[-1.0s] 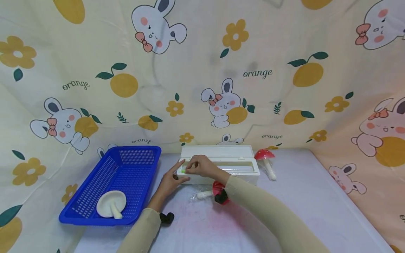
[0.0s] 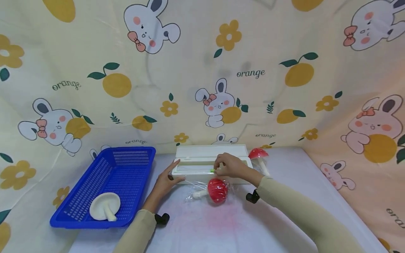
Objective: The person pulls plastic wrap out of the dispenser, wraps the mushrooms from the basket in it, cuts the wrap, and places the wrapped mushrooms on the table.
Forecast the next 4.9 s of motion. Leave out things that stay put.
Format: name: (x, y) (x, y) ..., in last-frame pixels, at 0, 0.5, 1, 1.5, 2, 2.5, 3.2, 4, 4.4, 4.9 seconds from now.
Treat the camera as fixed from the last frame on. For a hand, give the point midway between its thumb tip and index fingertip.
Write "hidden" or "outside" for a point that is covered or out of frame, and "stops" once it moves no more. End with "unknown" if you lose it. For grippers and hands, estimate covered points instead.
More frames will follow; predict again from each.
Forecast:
green slide cutter: (213, 171) (236, 171) (247, 170) (250, 170) stops
clear plastic wrap sheet: (208, 189) (208, 189) (208, 189) (208, 189) (212, 184) (214, 185) (215, 190) (215, 190) (218, 191) (221, 191)
left hand: (186, 169) (186, 169) (185, 169) (185, 169) (183, 174) (187, 181) (199, 201) (203, 194) stops
right hand: (219, 172) (242, 172) (253, 172) (257, 173) (246, 177) (245, 182) (231, 196) (230, 192) (230, 194) (231, 195)

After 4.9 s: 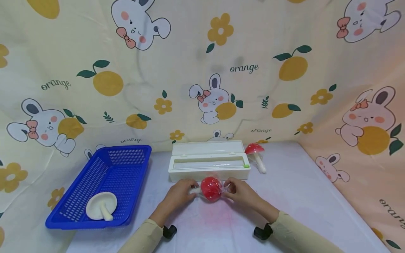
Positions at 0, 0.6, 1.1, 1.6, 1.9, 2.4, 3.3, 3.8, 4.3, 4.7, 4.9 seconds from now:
red-capped toy mushroom: (208, 189) (207, 190) (207, 188) (206, 190) (206, 192) (205, 195) (207, 187) (208, 184) (211, 182) stops
right hand: (227, 191) (224, 192) (221, 180) (217, 184) (214, 182) (211, 186) (221, 183) (222, 179) (223, 175) stops

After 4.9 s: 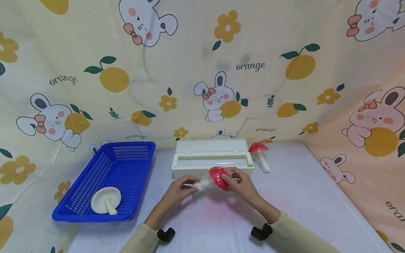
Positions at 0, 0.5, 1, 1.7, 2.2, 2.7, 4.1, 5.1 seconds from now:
left hand: (203, 185) (200, 182) (199, 180) (200, 180) (200, 180) (201, 181) (202, 184) (207, 192)

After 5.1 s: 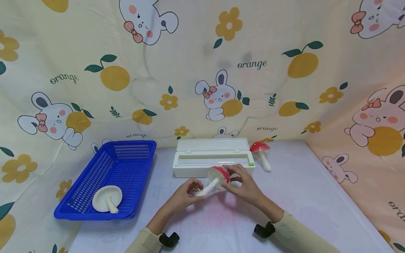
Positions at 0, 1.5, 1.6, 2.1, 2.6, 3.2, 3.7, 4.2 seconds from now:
red-capped toy mushroom: (215, 181) (207, 183) (206, 181) (206, 171) (208, 170) (211, 167) (240, 150) (260, 145)
clear plastic wrap sheet: (212, 185) (206, 187) (205, 185) (206, 175) (208, 174) (212, 170) (242, 154) (261, 148)
left hand: (207, 192) (205, 177) (203, 174) (202, 166) (202, 166) (202, 166) (190, 160) (191, 161)
right hand: (226, 176) (221, 181) (221, 180) (215, 188) (212, 189) (223, 183) (249, 169) (268, 160)

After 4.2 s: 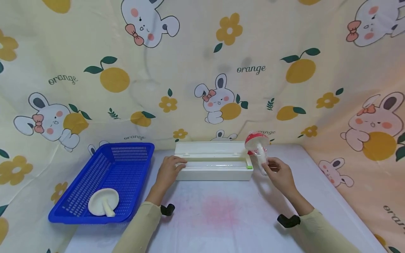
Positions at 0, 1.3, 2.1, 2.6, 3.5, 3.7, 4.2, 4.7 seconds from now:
red-capped toy mushroom: (258, 148) (279, 155) (280, 153) stops
clear plastic wrap sheet: (259, 151) (279, 158) (280, 155) (282, 157) stops
right hand: (266, 163) (289, 168) (281, 158) (252, 157) (242, 159) (238, 159) (230, 162) (231, 164)

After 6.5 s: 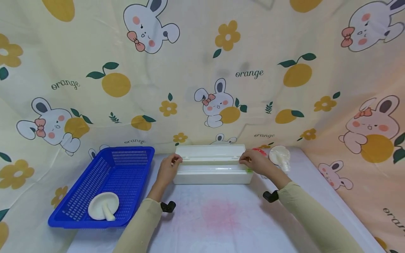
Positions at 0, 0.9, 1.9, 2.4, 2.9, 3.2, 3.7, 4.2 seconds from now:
clear plastic wrap sheet: (211, 163) (210, 156) (210, 148) (210, 144) (210, 141) (210, 140) (210, 146) (210, 158)
left hand: (186, 159) (184, 148) (180, 133) (178, 125) (177, 119) (177, 118) (174, 128) (172, 148)
right hand: (243, 163) (245, 150) (247, 134) (248, 124) (249, 118) (250, 118) (254, 131) (257, 158)

